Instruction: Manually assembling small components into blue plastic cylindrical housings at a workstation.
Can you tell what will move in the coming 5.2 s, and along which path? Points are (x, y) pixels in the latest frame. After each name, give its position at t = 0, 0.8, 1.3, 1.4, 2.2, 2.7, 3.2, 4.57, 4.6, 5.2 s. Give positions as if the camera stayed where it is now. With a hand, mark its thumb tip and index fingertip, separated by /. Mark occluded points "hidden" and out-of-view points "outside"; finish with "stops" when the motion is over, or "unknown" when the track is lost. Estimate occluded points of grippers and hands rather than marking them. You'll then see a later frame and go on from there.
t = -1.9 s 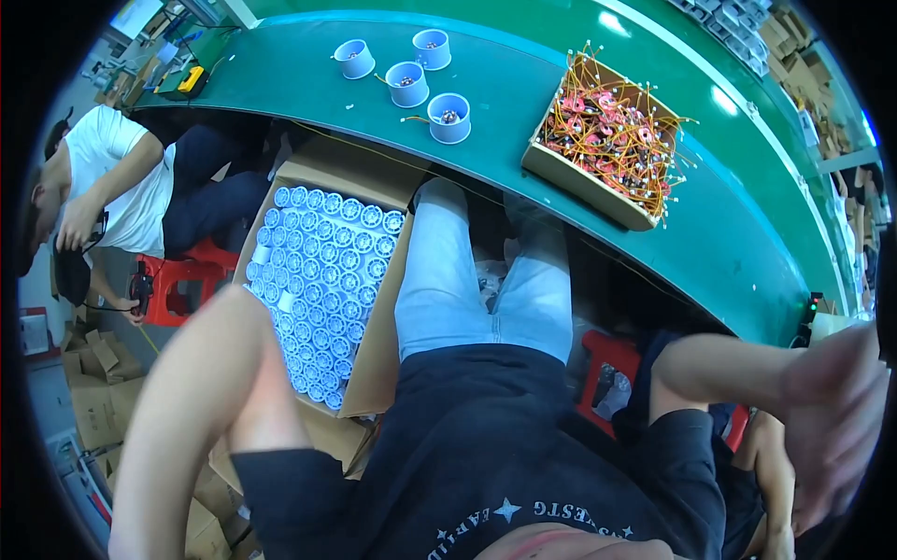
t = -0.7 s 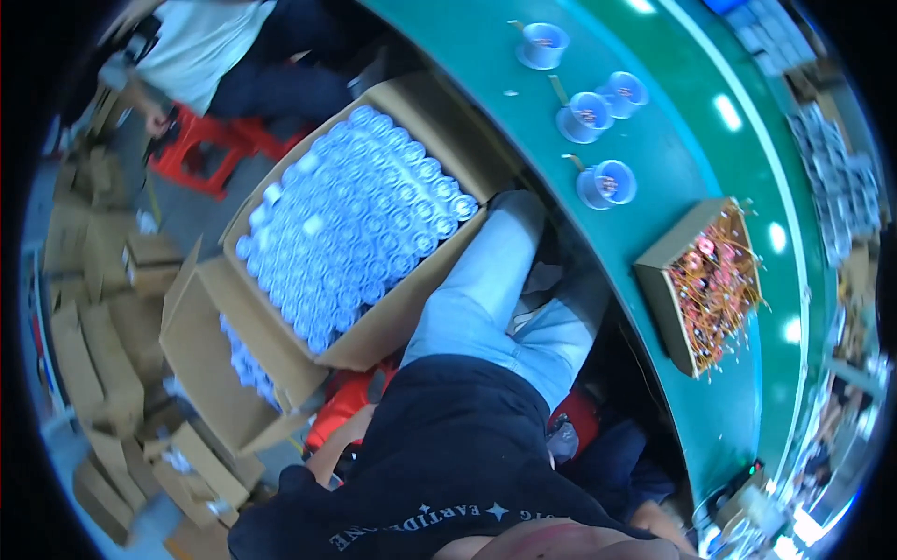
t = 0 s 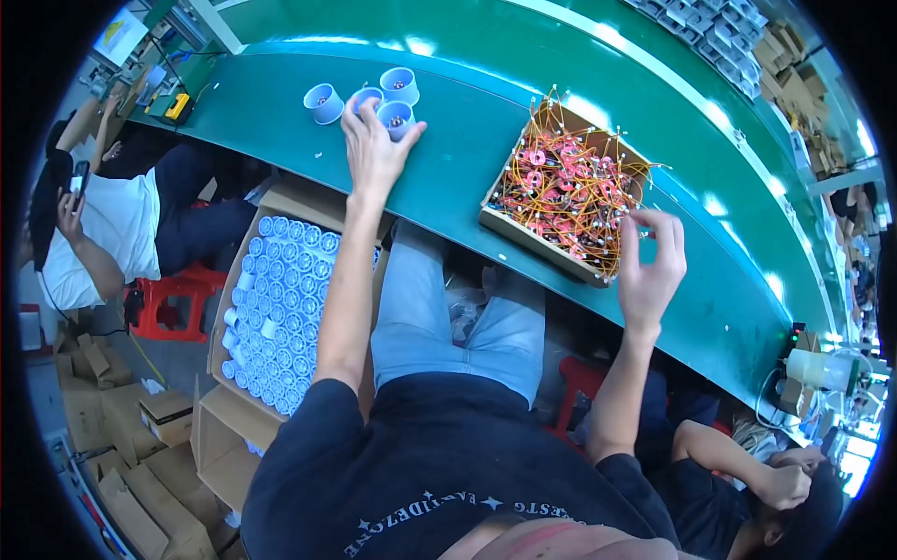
blue plastic housing: hidden (351, 327) (344, 316) (340, 317) (388, 281) (401, 276) (412, 289) (405, 279) stops
small motor component with orange wires: hidden (673, 147) (398, 312) (418, 318) (464, 326) (449, 312) hidden (412, 284) (412, 286) hidden
left hand: (424, 127)/(378, 97) (350, 333)/(337, 329) (358, 314)/(332, 316) (347, 311)/(326, 311) (344, 273)/(395, 255) (355, 263)/(401, 262) (366, 275)/(414, 258) (370, 247)/(417, 234) (372, 245)/(419, 236) (387, 243)/(421, 261)
right hand: (636, 217)/(642, 214) (674, 129)/(662, 125) (405, 310)/(400, 310) (420, 313)/(415, 313) (457, 326)/(456, 315) (441, 312)/(442, 304) (429, 305)/(434, 284) (421, 292)/(421, 274) (418, 294)/(420, 275) (415, 293)/(414, 282)

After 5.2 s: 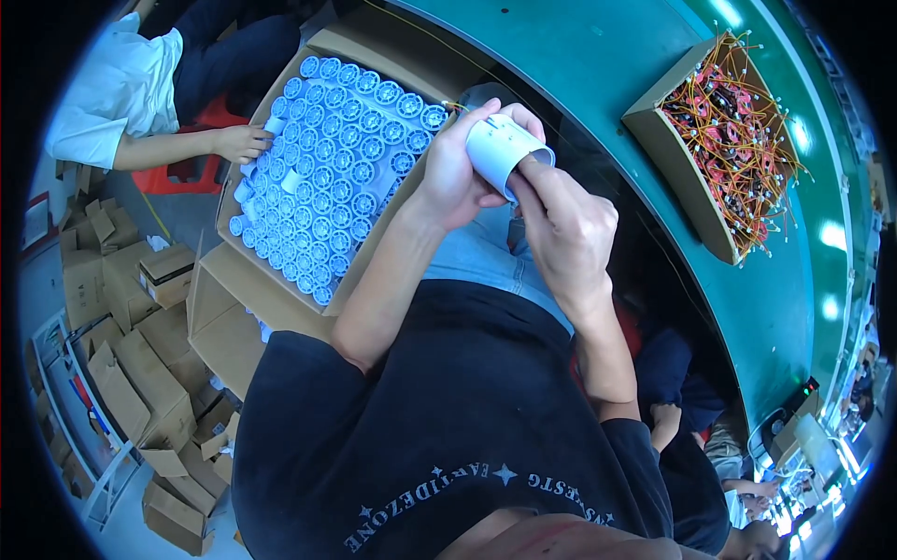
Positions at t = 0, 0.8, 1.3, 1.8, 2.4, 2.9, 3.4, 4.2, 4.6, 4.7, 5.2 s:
blue plastic housing: (507, 155) (514, 175) (543, 182) (530, 157) (548, 195) outside outside hidden hidden hidden hidden
left hand: (491, 100)/(533, 138) (474, 92)/(529, 142) (544, 203)/(535, 139) (532, 160)/(525, 114) (548, 162)/(549, 151) outside outside (357, 123)/(320, 113) (397, 166)/(356, 141) (398, 170)/(360, 141) (393, 161)/(367, 130)
right hand: (514, 177)/(520, 163) (510, 199)/(534, 136) (546, 219)/(566, 149) (537, 191)/(560, 135) (553, 209)/(573, 166) (507, 73)/(603, 9) outside outside (379, 145)/(363, 107) (392, 163)/(372, 118) (411, 126)/(416, 103)

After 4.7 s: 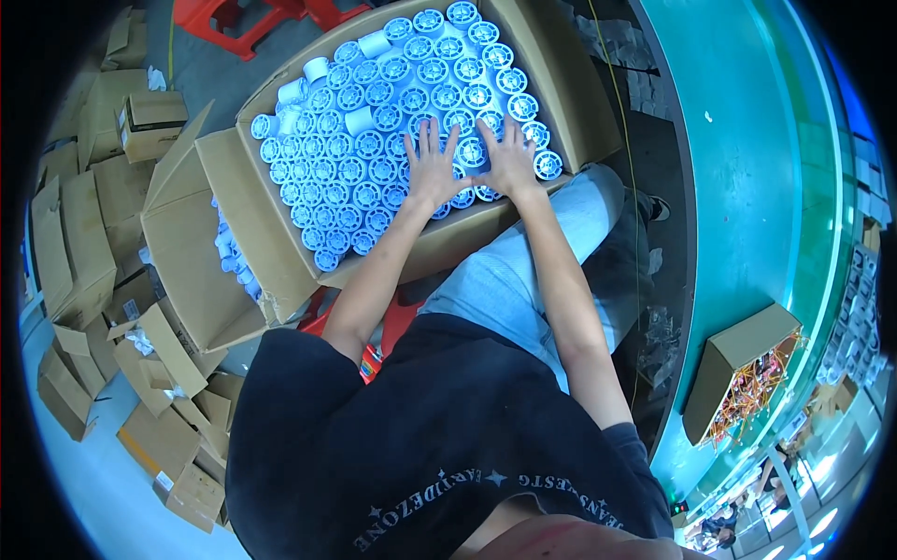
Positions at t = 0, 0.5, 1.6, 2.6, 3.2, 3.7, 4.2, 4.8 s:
blue plastic housing: hidden hidden hidden (679, 254) (697, 280) (706, 309) (712, 330) (720, 327)
blue plastic housing: hidden hidden hidden (649, 310) (665, 331) (669, 350) (672, 371) (680, 366)
blue plastic housing: hidden hidden hidden hidden (574, 127) (679, 237) (687, 254) (698, 251)
blue plastic housing: hidden hidden hidden hidden (540, 189) (646, 299) (656, 323) (667, 314)
left hand: (472, 178)/(455, 125) (472, 164)/(469, 119) (478, 154)/(470, 106) (465, 113)/(462, 98) (532, 126)/(564, 125) (659, 229)/(680, 241) (677, 255)/(690, 245) (691, 263)/(706, 237)
right hand: (477, 174)/(489, 116) (528, 163)/(547, 145) (482, 139)/(480, 102) (679, 260)/(670, 234) (703, 304)/(683, 259) (703, 332)/(702, 296) (708, 347)/(711, 326) (714, 347)/(720, 319)

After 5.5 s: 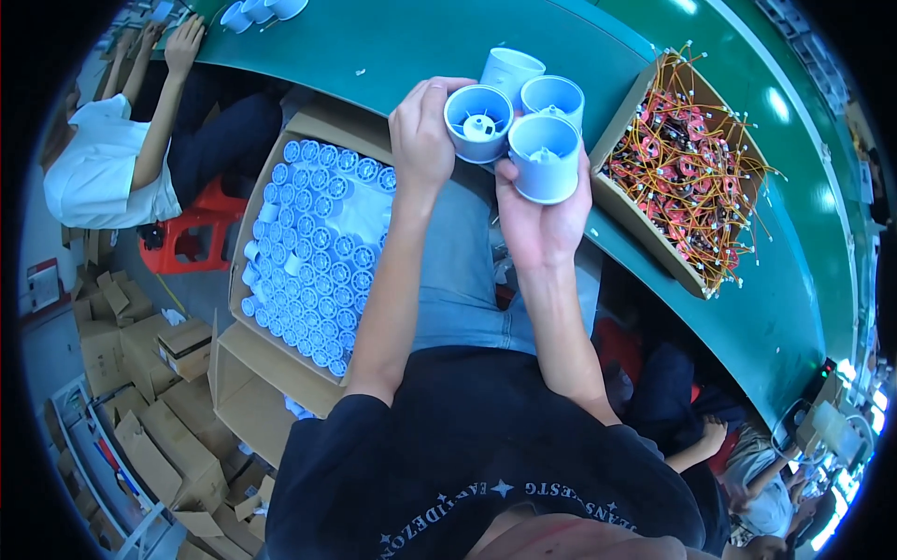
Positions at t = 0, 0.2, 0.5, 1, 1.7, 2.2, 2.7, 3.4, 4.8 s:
blue plastic housing: (552, 101) (564, 97) (575, 104) (597, 118) (624, 127) (622, 128) (625, 146) (437, 56) hidden
blue plastic housing: (544, 157) (544, 142) (554, 153) (576, 176) (597, 182) (584, 178) (590, 200) (538, 219) (563, 294)
blue plastic housing: (510, 73) (510, 73) (510, 73) (510, 73) (510, 73) (543, 80) (503, 60) stops
blue plastic housing: (478, 122) (484, 111) (514, 127) (514, 127) (514, 127) (514, 127) (514, 127) (514, 127) (475, 282)
left hand: (434, 82)/(463, 83) (439, 73)/(463, 82) (440, 77)/(462, 90) (458, 82)/(467, 94) (466, 89)/(468, 98) (560, 44)/(534, 23) (484, 85)/(468, 26) (442, 83)/(417, 32) (495, 321)/(495, 235)
right hand: (588, 141)/(551, 109) (586, 135)/(556, 110) (596, 146)/(564, 115) (616, 165)/(577, 122) (630, 175)/(589, 127) (624, 177)/(597, 123) (637, 193)/(606, 143) (580, 224)/(528, 209) (573, 246)/(553, 228)

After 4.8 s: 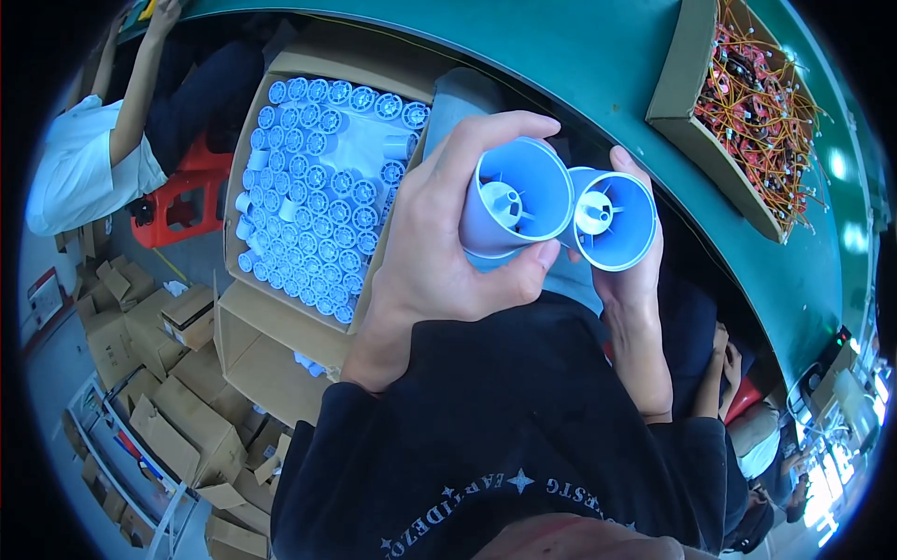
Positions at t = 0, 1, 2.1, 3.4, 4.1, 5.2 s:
blue plastic housing: (516, 196) (316, 371) hidden hidden hidden hidden
blue plastic housing: hidden hidden hidden (355, 166) (367, 162) (374, 112)
blue plastic housing: hidden hidden hidden (449, 131) (471, 127) (473, 109)
blue plastic housing: hidden hidden hidden (543, 173) (606, 159) (607, 78)
left hand: (543, 249)/(541, 132) (307, 388)/(311, 397) (395, 192)/(375, 166) (289, 195)/(369, 109) (291, 190)/(388, 96) (312, 142)/(406, 71)
right hand: (622, 162)/(593, 142) (408, 182)/(427, 192) (409, 179)/(403, 155) (501, 216)/(537, 126) (545, 210)/(594, 126) (565, 99)/(654, 57)

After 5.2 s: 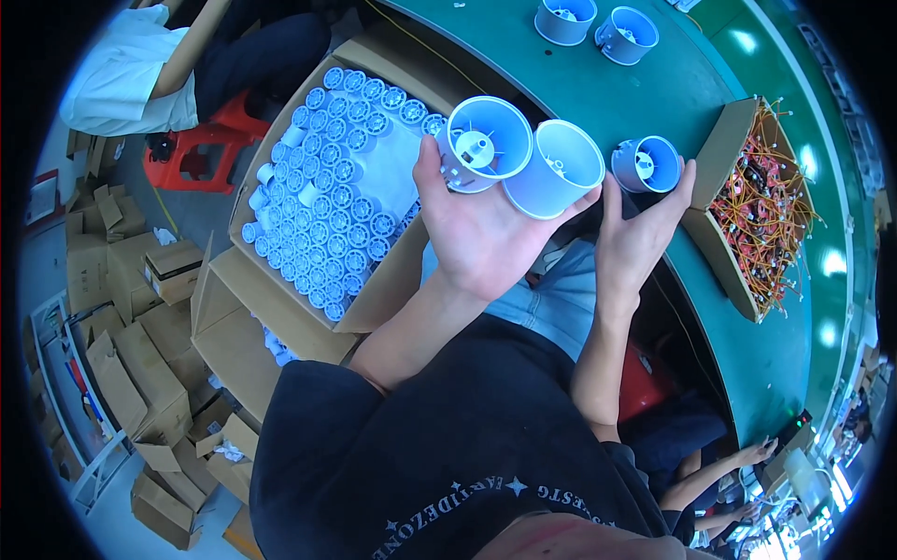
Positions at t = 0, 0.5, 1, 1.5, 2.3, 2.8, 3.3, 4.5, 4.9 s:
blue plastic housing: (485, 143) (496, 138) (399, 162) (412, 173) (553, 34) stops
blue plastic housing: (555, 168) (568, 174) (578, 73) (590, 73) stops
blue plastic housing: (646, 165) (648, 162) (648, 162) (648, 162) (599, 181) (261, 343) hidden hidden hidden
pair of blue plastic housings: hidden hidden hidden hidden hidden hidden hidden (458, 184) (526, 180)
left hand: (406, 143)/(510, 116) (431, 128)/(535, 121) (354, 156)/(461, 156) (362, 164)/(471, 156) (545, 78)/(505, 19) (257, 335)/(257, 337) (299, 296)/(285, 291) (392, 209)/(366, 194) (375, 206)/(353, 194)
right hand: (607, 172)/(688, 157) (536, 204)/(594, 157) (557, 86)/(585, 69) (560, 142)/(631, 103) (573, 196)/(656, 167) (446, 204)/(444, 182) (394, 224)/(379, 184) (483, 162)/(420, 131) (559, 174)/(462, 145)

